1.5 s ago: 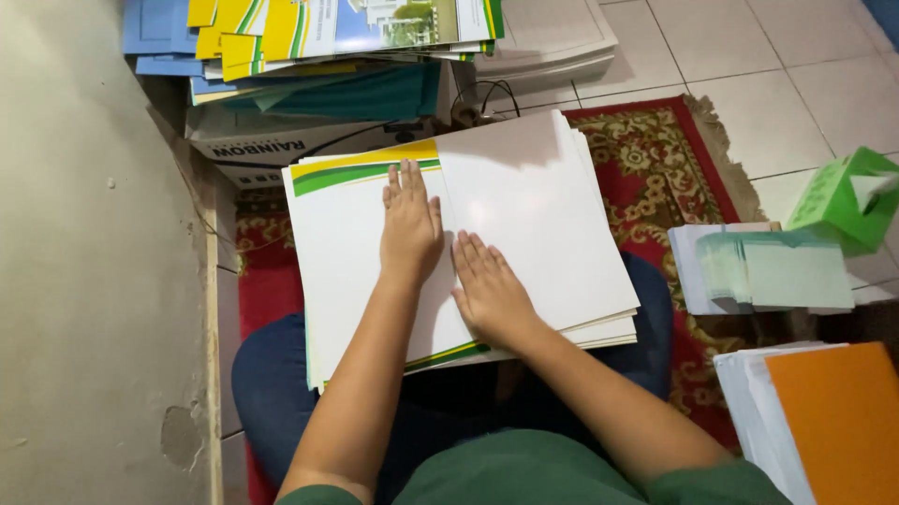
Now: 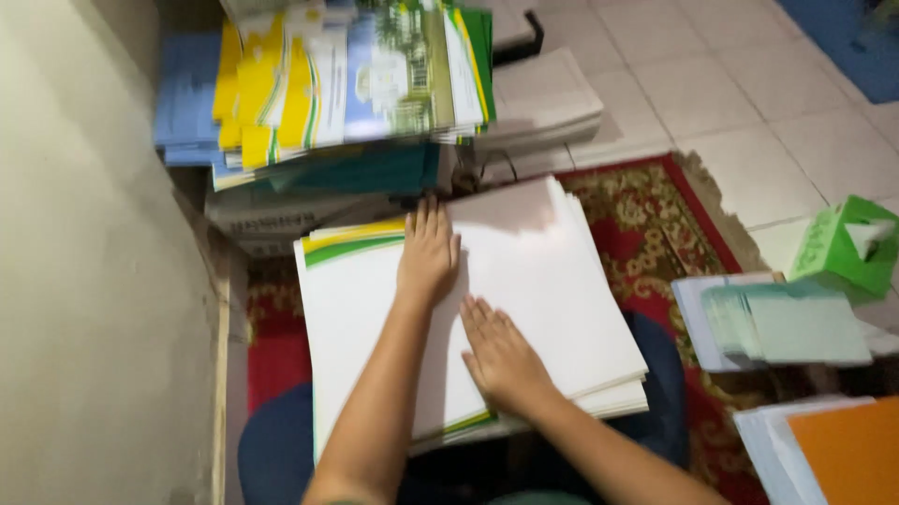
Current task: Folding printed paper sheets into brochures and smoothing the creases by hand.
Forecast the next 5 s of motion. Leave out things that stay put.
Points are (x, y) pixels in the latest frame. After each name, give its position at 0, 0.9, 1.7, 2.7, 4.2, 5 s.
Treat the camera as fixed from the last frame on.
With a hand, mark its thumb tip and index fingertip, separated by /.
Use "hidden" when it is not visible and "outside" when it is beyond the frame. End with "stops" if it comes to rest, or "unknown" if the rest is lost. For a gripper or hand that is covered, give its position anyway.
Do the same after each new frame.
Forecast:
left hand: (455, 234)/(438, 205) (427, 272)/(399, 240) (412, 279)/(393, 245) (438, 259)/(409, 230) (453, 245)/(438, 215) (443, 306)/(425, 271)
right hand: (461, 351)/(462, 305) (436, 289)/(430, 255) (449, 328)/(445, 290) (468, 363)/(465, 316) (462, 356)/(457, 313) (467, 359)/(469, 316)

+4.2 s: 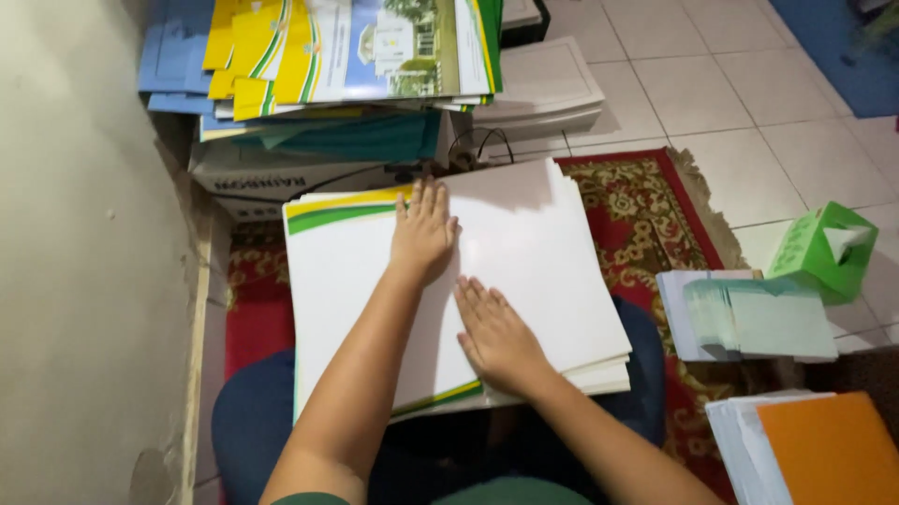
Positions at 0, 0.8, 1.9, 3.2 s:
white printed sheet with yellow and green stripes: (452, 288) (461, 290) (512, 103) hidden
left hand: (456, 220)/(442, 187) (444, 280)/(426, 243) (449, 301)/(412, 258) (503, 327)/(508, 302)
right hand: (460, 332)/(457, 288) (466, 334)/(470, 292) (594, 119)/(592, 150) (568, 286)/(581, 265)

